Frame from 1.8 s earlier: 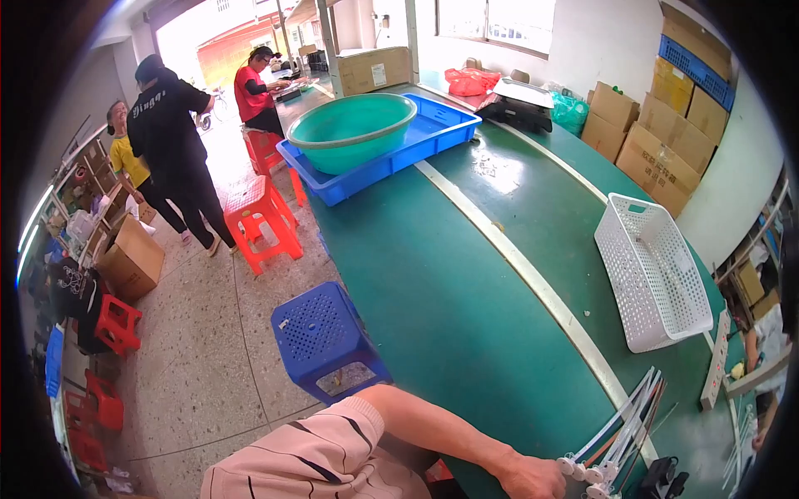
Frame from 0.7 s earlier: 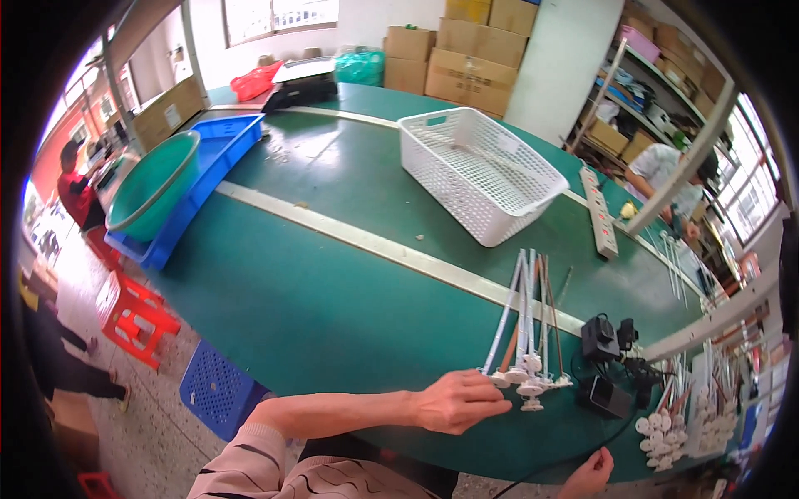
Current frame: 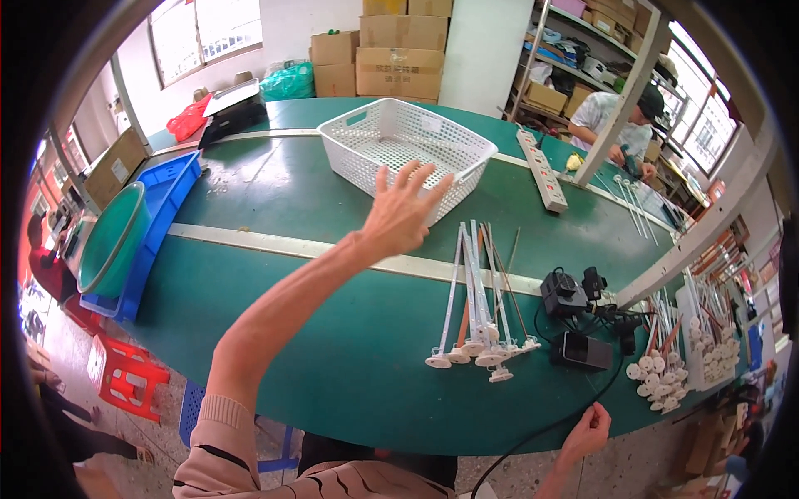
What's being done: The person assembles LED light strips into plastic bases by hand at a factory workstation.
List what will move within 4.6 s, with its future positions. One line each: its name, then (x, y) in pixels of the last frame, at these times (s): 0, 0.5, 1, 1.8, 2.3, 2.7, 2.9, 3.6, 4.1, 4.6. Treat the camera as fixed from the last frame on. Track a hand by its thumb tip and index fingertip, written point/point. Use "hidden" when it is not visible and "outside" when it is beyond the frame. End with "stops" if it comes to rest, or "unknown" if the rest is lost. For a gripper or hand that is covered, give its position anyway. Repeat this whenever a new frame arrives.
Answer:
white perforated plastic basket: (403, 152) (404, 159) (316, 156) (311, 161) stops
left hand: (422, 224)/(447, 180) (415, 208)/(407, 199) (333, 191)/(323, 184) (433, 343)/(449, 313) (430, 329)/(447, 303) (430, 327)/(446, 307) (432, 327)/(447, 308) (443, 323)/(448, 309) stops
right hand: (593, 408)/(596, 404) (592, 411)/(595, 407) (591, 410)/(594, 406) (594, 409)/(597, 406) (598, 406)/(600, 404) (596, 418)/(597, 411) (600, 405)/(599, 406) (599, 404)/(601, 403) (596, 426)/(600, 414) (597, 407)/(599, 405)

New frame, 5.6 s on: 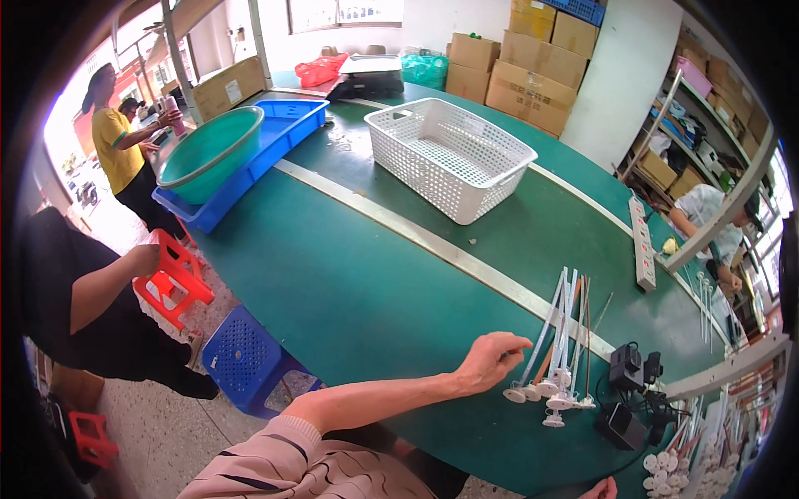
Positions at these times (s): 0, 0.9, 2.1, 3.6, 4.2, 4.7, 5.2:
left hand: (519, 357)/(527, 345) (520, 356)/(528, 347) (519, 357)/(527, 346) (458, 291)/(479, 293) (491, 340)/(499, 317) (483, 333)/(489, 313) unknown

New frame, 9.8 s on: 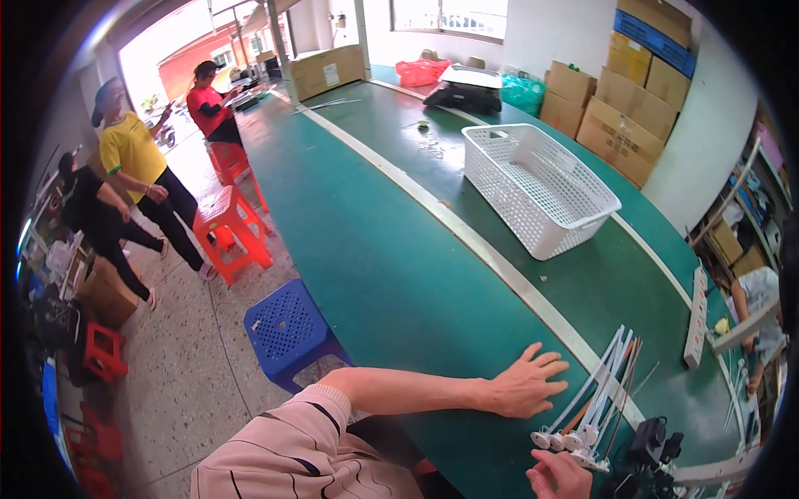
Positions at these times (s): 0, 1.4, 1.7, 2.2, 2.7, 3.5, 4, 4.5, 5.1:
right hand: (536, 469)/(540, 453) outside/(574, 487) outside/(578, 487) outside/(604, 497) outside outside outside outside (596, 485)/(602, 475)

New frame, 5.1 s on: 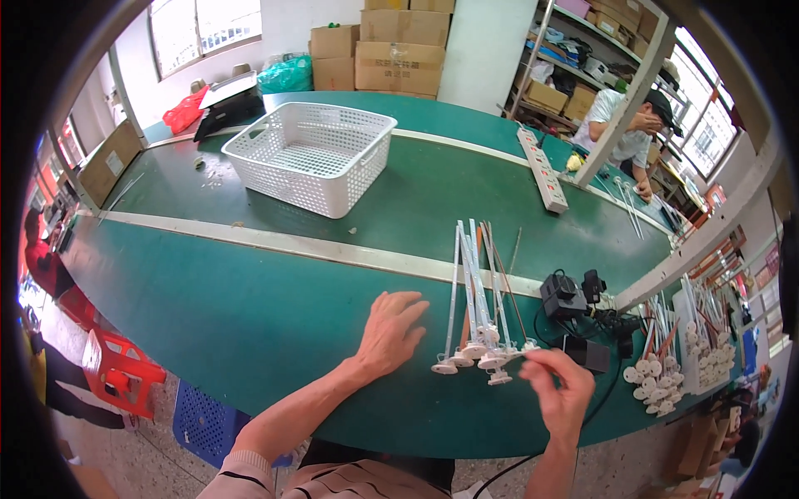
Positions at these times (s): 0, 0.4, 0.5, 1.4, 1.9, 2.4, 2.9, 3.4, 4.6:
left hand: (419, 332)/(426, 305) (400, 290)/(412, 254) (380, 247)/(395, 204) (346, 227)/(373, 193) (430, 351)/(512, 322) (428, 346)/(516, 327) (430, 344)/(505, 338) (425, 351)/(506, 321) (414, 365)/(434, 340)
right hand: (534, 371)/(532, 359) (579, 412)/(567, 412) (577, 411)/(564, 412) (568, 410)/(556, 413) (562, 409)/(554, 412) (559, 411)/(550, 414) (557, 411)/(550, 414) (556, 411)/(549, 413) (516, 407)/(530, 379)

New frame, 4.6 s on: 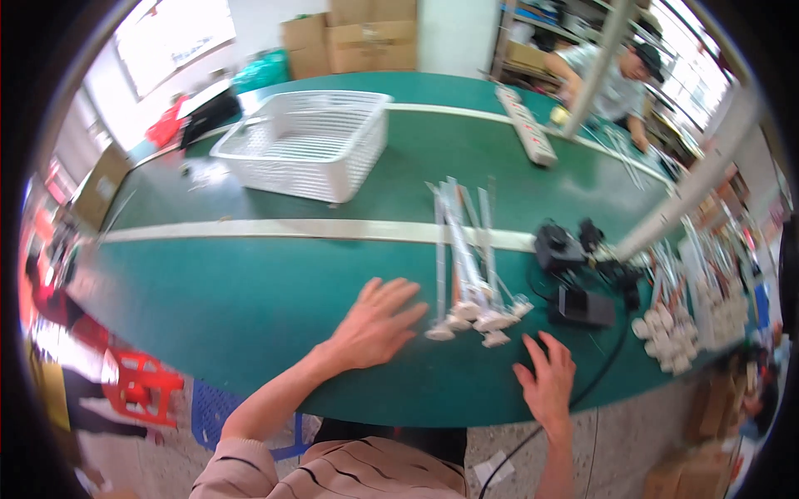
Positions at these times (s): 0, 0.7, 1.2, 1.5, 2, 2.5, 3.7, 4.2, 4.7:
left hand: (408, 335)/(424, 307) (426, 335)/(435, 307) (431, 334)/(438, 307) stops
right hand: (519, 371)/(530, 340) (544, 343)/(547, 333) (549, 342)/(552, 331) (549, 345)/(552, 335) (544, 352)/(544, 342) (549, 341)/(551, 330) (549, 348)/(551, 336) (552, 343)/(555, 331) (555, 344)/(558, 334)

